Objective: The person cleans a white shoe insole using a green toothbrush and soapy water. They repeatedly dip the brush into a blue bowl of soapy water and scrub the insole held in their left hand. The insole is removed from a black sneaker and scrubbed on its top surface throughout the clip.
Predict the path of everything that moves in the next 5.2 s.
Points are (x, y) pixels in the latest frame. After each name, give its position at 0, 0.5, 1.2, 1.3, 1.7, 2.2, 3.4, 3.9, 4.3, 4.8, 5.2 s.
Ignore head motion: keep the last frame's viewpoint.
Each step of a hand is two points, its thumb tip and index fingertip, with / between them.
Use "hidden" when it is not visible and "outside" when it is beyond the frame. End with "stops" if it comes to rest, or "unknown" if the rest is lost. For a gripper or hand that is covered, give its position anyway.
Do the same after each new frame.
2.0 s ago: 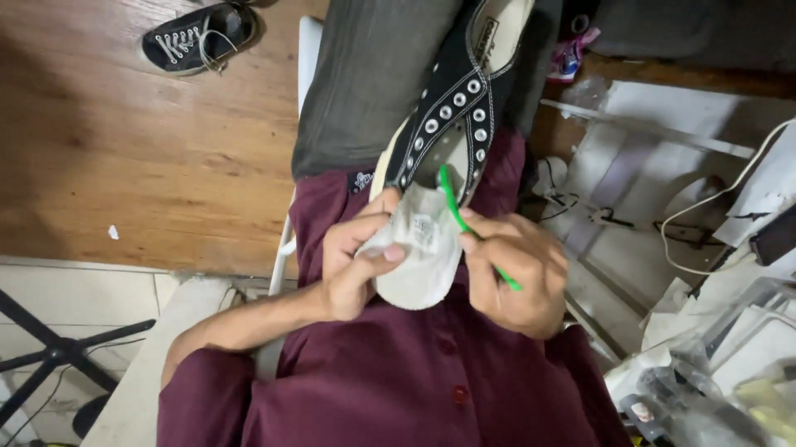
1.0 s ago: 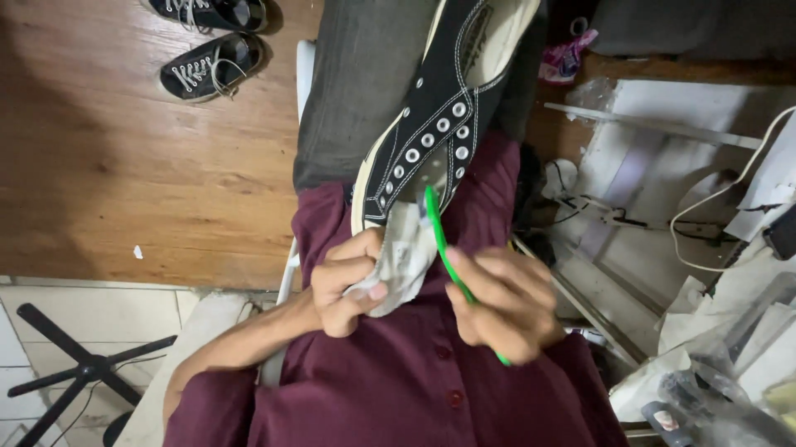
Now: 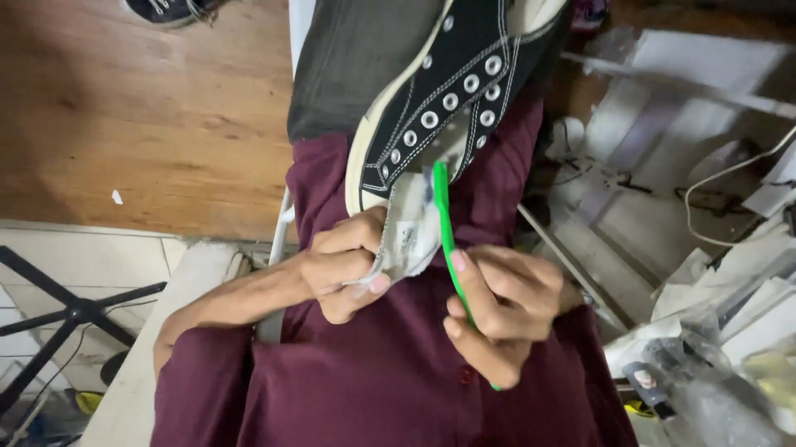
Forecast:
green toothbrush: (455, 273) (433, 248) (438, 229) (455, 256) (435, 239) (445, 287) (410, 240) (435, 311) (460, 249) (460, 251) (482, 215)
black sneaker with white tongue: (438, 112) (416, 106) (406, 109) (408, 119) (402, 105) (405, 107) (390, 107) stops
left hand: (379, 277)/(366, 286) (357, 247)/(358, 250) (367, 270)/(361, 272) (364, 271)/(369, 269) (357, 265)/(376, 265) (351, 266)/(367, 265) (354, 276)/(366, 270) (332, 263)/(328, 261) (328, 242)/(322, 253) (370, 236)/(368, 199) (367, 232)/(376, 213)
right hand: (453, 307)/(463, 326) (423, 270)/(429, 287) (455, 264)/(443, 256) (462, 265)/(442, 263) (449, 275)/(422, 268) (441, 309)/(427, 303) (414, 255)/(392, 256) (429, 316)/(431, 326) (461, 255)/(460, 257) (469, 250)/(470, 241) (516, 240)/(476, 195)

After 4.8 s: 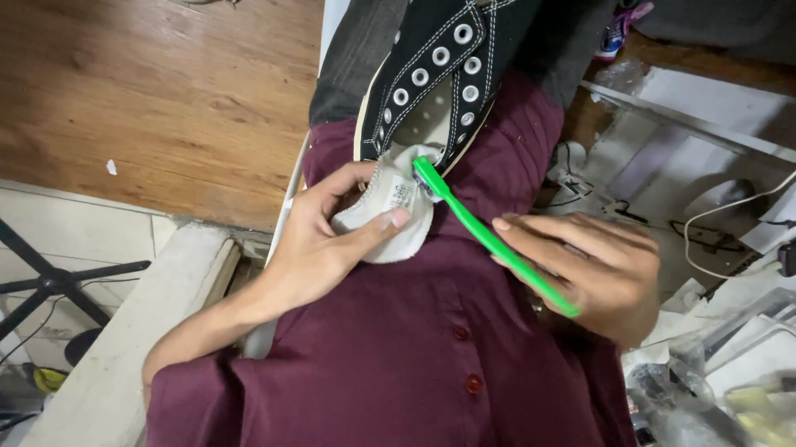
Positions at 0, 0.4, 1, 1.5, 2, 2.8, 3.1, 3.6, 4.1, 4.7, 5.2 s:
green toothbrush: (490, 241) (515, 208) (478, 222) (499, 165) (451, 205) (501, 202) (500, 196) (491, 184) (527, 197) (523, 201) (521, 173)
left hand: (401, 217)/(402, 180) (398, 213)/(407, 196) (403, 222)/(411, 203) (384, 210)/(410, 192) (373, 194)/(399, 189) (387, 192)/(423, 192) (392, 197)/(404, 227) (411, 196)/(423, 215) (429, 203)/(453, 214) (434, 207)/(451, 224) (425, 212)/(445, 224)
right hand: (498, 242)/(501, 232) (549, 235)/(510, 189) (495, 265)/(466, 219) (523, 152)/(533, 157) (499, 146)/(519, 173) (562, 134)/(568, 164) (548, 134)/(551, 157) (530, 125)/(535, 145) (562, 159)/(571, 184) (570, 153)/(589, 170) (558, 128)/(577, 129)

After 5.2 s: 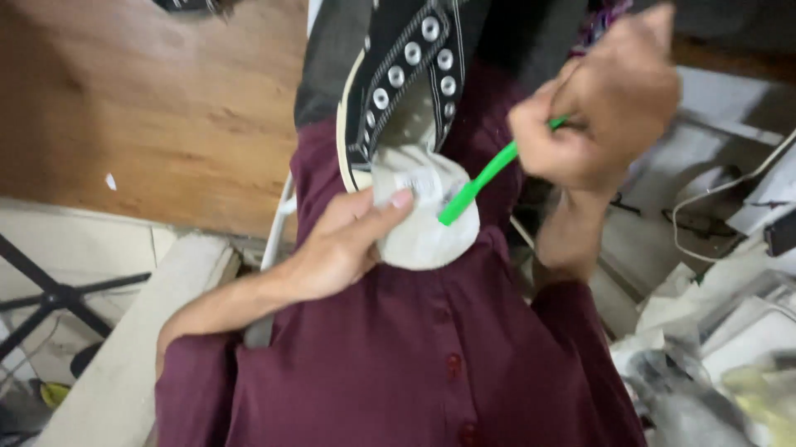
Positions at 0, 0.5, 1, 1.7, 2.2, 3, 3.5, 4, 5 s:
green toothbrush: (498, 163) (462, 199) (400, 193) (433, 171) (439, 158) (437, 176) (448, 163) (472, 151) (442, 156)
black sneaker with white tongue: (408, 89) (411, 98) (387, 96) (392, 91) (401, 89) (413, 94) (420, 94) stops
left hand: (408, 205)/(429, 216) (416, 207)/(433, 222) (394, 192)/(392, 236) (401, 220)/(397, 228) (412, 233)/(414, 171) (423, 239)/(416, 195) (425, 241)/(428, 177) (429, 241)/(431, 179) (438, 246)/(440, 179)
right hand: (529, 117)/(547, 117) (507, 152)/(514, 164) (392, 102)/(426, 135) (481, 99)/(493, 104) (460, 135)/(494, 155) (490, 130)/(498, 174) (501, 125)/(512, 171) (513, 107)/(524, 157) (500, 123)/(506, 156)

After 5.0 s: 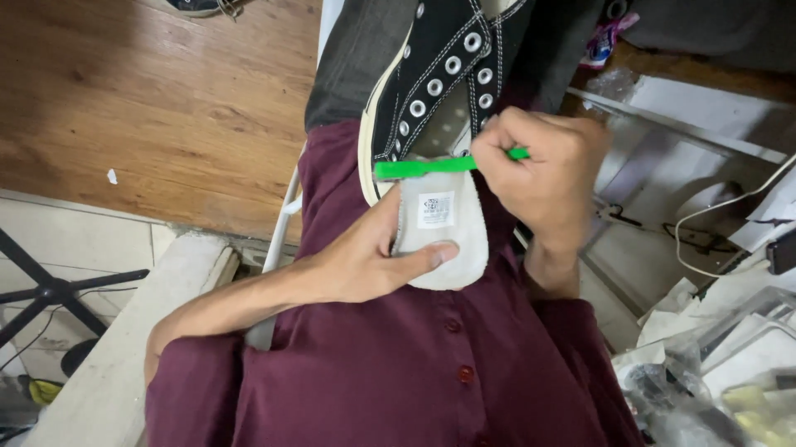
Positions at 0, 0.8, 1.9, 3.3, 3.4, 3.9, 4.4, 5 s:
green toothbrush: (453, 165) (473, 170) (460, 184) (439, 158) (410, 215) (442, 216) (465, 208) (501, 197)
black sneaker with white tongue: (438, 99) (435, 102) (441, 98) (422, 113) (412, 107) (437, 102) stops
left hand: (447, 255)/(450, 188) (441, 261)/(443, 194) (453, 257)/(455, 177) (440, 286)/(445, 205) (440, 283)/(442, 194) (446, 273)/(446, 185) (441, 266)/(457, 184) (430, 210)/(466, 201)
right hand: (511, 135)/(517, 167) (527, 122)/(548, 168) (516, 148)/(504, 168) (432, 98)/(471, 115) (405, 128)/(449, 138) (489, 126)/(509, 157) (515, 144)/(548, 190) (553, 148)/(570, 182)

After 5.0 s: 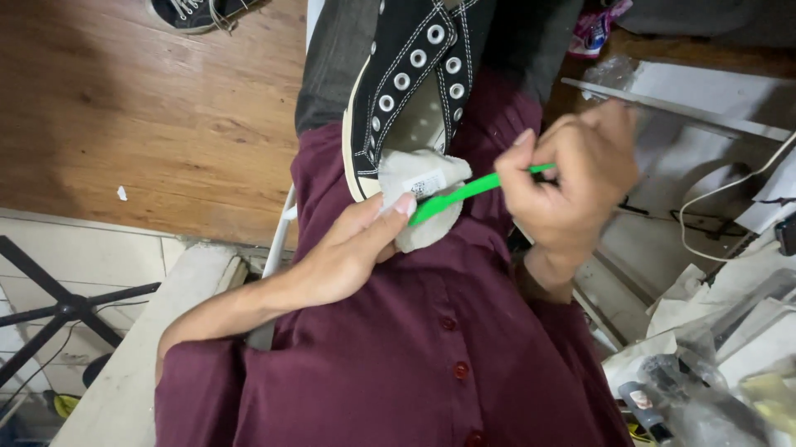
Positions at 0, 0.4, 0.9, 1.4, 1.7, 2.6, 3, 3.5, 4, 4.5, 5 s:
green toothbrush: (480, 186) (455, 209) (500, 213) (522, 207) (522, 194) (530, 196) (558, 217) (546, 195) (564, 213) (550, 186) (566, 170)
black sneaker with white tongue: (410, 94) (413, 96) (410, 93) (411, 95) (411, 92) (417, 95) (413, 97) (417, 95) (422, 101) (406, 90) (435, 111)
left hand: (406, 202)/(447, 193) (411, 199)/(450, 200) (407, 195)/(443, 203) (413, 188)/(452, 196) (409, 196)/(448, 190) (416, 208)/(449, 187) (414, 205)/(440, 212) (422, 205)/(428, 235) (428, 219)/(443, 238) (410, 193)/(415, 206) (442, 224)/(429, 248)
right hand: (529, 135)/(547, 168) (528, 149)/(527, 181) (575, 175)/(554, 203) (569, 175)/(562, 203) (552, 157)/(560, 189) (652, 192)/(614, 230) (676, 229)/(629, 231) (630, 162)/(618, 201) (656, 169)/(626, 206) (624, 115)/(625, 168) (619, 88)/(630, 144)

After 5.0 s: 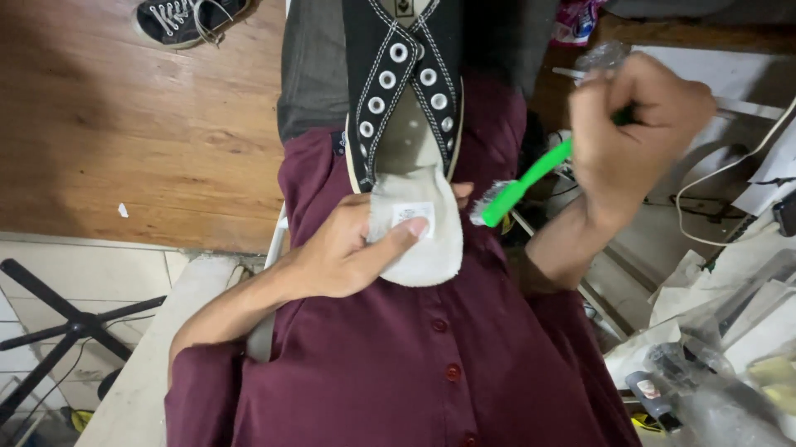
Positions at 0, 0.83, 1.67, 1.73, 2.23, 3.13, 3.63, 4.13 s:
green toothbrush: (547, 163) (469, 187) (468, 192) (501, 153) (518, 179) (504, 215) (518, 220) (748, 126)
black sneaker with white tongue: (405, 112) (397, 109) (408, 87) (411, 90) (414, 73) (428, 74) (426, 73) (415, 64)
left hand: (420, 226)/(410, 250) (410, 206)/(370, 235) (425, 196)/(445, 204) (427, 196)/(449, 201) (458, 171)/(468, 180) (456, 167)/(490, 156) (443, 178)/(471, 200) (438, 185)/(472, 168)
right hand: (594, 76)/(609, 132) (511, 91)/(535, 138) (512, 88)/(532, 139) (530, 82)/(546, 132) (581, 105)/(569, 169) (617, 154)/(594, 211) (630, 181)/(615, 197) outside

